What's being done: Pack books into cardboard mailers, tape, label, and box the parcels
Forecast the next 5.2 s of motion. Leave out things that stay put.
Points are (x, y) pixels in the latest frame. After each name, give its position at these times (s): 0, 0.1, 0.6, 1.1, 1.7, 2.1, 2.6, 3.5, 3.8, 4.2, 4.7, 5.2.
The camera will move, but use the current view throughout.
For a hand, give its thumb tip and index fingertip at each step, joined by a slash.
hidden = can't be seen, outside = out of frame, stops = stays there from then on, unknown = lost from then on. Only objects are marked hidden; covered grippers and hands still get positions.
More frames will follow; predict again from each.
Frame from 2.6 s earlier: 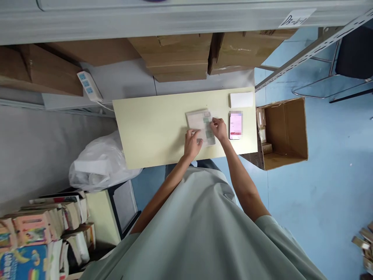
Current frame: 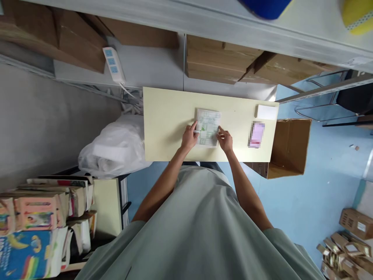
green book in translucent white wrap: (207, 128) (198, 125) (168, 117) stops
cardboard mailer box with white labels: hidden hidden outside outside outside outside outside outside outside outside (144, 180) (211, 138)
left hand: (197, 134)/(197, 122) (188, 132)/(188, 120) (157, 125)/(154, 112) (160, 135)/(148, 124) (158, 170)/(149, 162) (138, 206)/(136, 196) outside outside unknown
right hand: (218, 135)/(217, 127) (209, 133)/(209, 124) (181, 125)/(179, 115) (185, 133)/(186, 126) (185, 154)/(181, 148) (173, 174)/(170, 167) (133, 247)/(136, 228) outside outside outside (216, 180)/(221, 146) unknown

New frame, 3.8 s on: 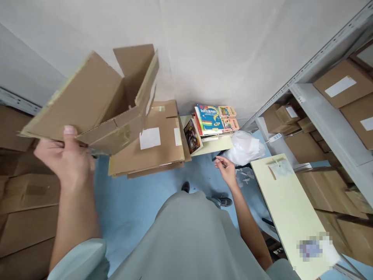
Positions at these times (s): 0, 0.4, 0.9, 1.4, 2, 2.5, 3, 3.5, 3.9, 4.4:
cardboard mailer box with white labels: (159, 127) (213, 105) (303, 169) (327, 196) (327, 202) (332, 205) (326, 204) (329, 206) (329, 206) (338, 209)
right hand: (217, 160)/(215, 158) (267, 159)/(264, 156) (332, 205)/(336, 202) unknown

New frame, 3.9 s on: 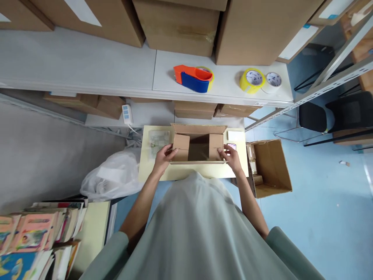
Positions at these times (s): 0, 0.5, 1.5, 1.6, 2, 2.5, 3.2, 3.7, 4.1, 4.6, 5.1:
cardboard mailer box with white labels: (199, 145) (198, 149) (199, 145) (199, 145) (199, 144) (197, 149) (197, 154) (195, 157) stops
orange and blue tape dispenser: (194, 79) (194, 79) (194, 79) (194, 79) (194, 79) (194, 79) (194, 79) (194, 79) (191, 79) (190, 87) (173, 136)
left hand: (180, 149)/(176, 144) (172, 168)/(171, 150) (176, 153)/(170, 145) (176, 152)/(170, 143) (183, 146)/(171, 117) (180, 148)/(179, 144) (177, 153)/(178, 150) (171, 137)/(173, 133) (165, 103)/(171, 98) (141, 130)/(145, 122) (108, 160)/(107, 149)
right hand: (219, 148)/(219, 146) (227, 165)/(226, 151) (221, 152)/(223, 148) (220, 152)/(223, 147) (220, 140)/(228, 125) (220, 149)/(220, 146) (216, 152)/(218, 150) (217, 134)/(218, 129) (190, 83)/(196, 72) (184, 99)/(195, 85) (169, 153)/(172, 137)

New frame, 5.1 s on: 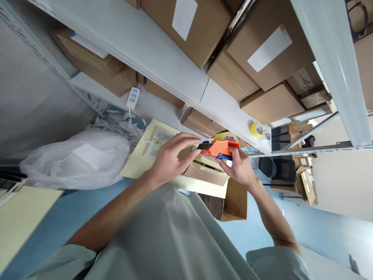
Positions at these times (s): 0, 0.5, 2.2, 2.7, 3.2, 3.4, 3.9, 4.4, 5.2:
cardboard mailer box with white labels: (205, 169) (205, 169) (194, 163) (196, 164) (195, 165) (195, 164) (199, 166) (203, 169) (208, 168)
orange and blue tape dispenser: (220, 148) (213, 154) (208, 156) (205, 156) (205, 163) (207, 165) (212, 168) (218, 172) (218, 172)
left hand: (200, 150)/(203, 143) (189, 158)/(195, 150) (187, 154)/(183, 163) (186, 156)/(180, 158) (189, 165)/(186, 162) (191, 171)/(194, 158) (191, 170)/(194, 162) (189, 170)/(193, 161) (191, 160)/(188, 160)
right hand: (217, 159)/(223, 148) (209, 166)/(212, 154) (202, 154)/(219, 160) (199, 155)/(216, 161) (200, 163)/(217, 167) (200, 164)/(218, 168) (208, 167)/(222, 171) (214, 171)/(224, 174) (216, 170)/(219, 172)

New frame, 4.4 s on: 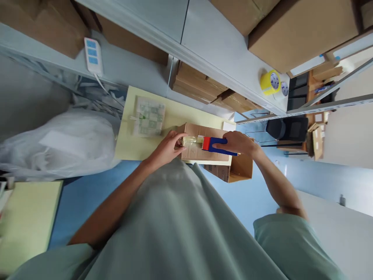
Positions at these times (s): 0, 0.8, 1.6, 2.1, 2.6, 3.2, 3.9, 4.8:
cardboard mailer box with white labels: (201, 143) (206, 141) (204, 141) (204, 139) (205, 136) (203, 144) stops
orange and blue tape dispenser: (219, 145) (219, 145) (251, 149) (239, 148) (244, 136) (252, 118) (235, 59) (236, 58)
left hand: (184, 147)/(188, 136) (185, 135)/(182, 135) (180, 133)/(177, 132) (181, 131)/(177, 130) (181, 129)/(178, 129) (209, 111)/(207, 103) (233, 84)/(237, 73) (186, 144)/(180, 141)
right hand: (213, 146)/(226, 147) (216, 144)/(220, 144) (250, 149)/(253, 152) (237, 147)/(240, 149) unknown

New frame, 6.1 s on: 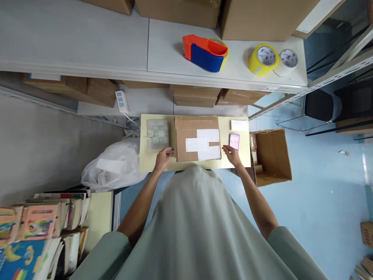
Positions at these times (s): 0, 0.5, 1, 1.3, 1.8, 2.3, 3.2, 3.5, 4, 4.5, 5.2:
green book in translucent white wrap: (158, 134) (158, 134) (158, 134) (158, 134) (158, 134) (158, 134) (158, 135) (159, 135) (159, 134) (148, 129) (187, 114)
cardboard mailer box with white labels: (198, 139) (198, 140) (199, 131) (199, 131) (199, 132) (198, 140) (198, 136) stops
left hand: (173, 153)/(175, 150) (174, 139)/(175, 133) (172, 141)/(173, 139) (171, 136)/(171, 138) (179, 140)/(180, 134) (178, 151)/(170, 136) (158, 140)/(144, 134) (163, 138)/(150, 134) (160, 135)/(153, 136) (147, 133)/(141, 130) (181, 120)/(178, 113)
right hand: (222, 147)/(221, 148) (222, 133)/(219, 136) (227, 138)/(221, 142) (226, 136)/(223, 138) (204, 140)/(205, 141) (218, 147)/(221, 139) (200, 146)/(204, 139) (197, 153)/(202, 146) (202, 154)/(206, 147) (213, 144)/(213, 136) (214, 139)/(215, 113)

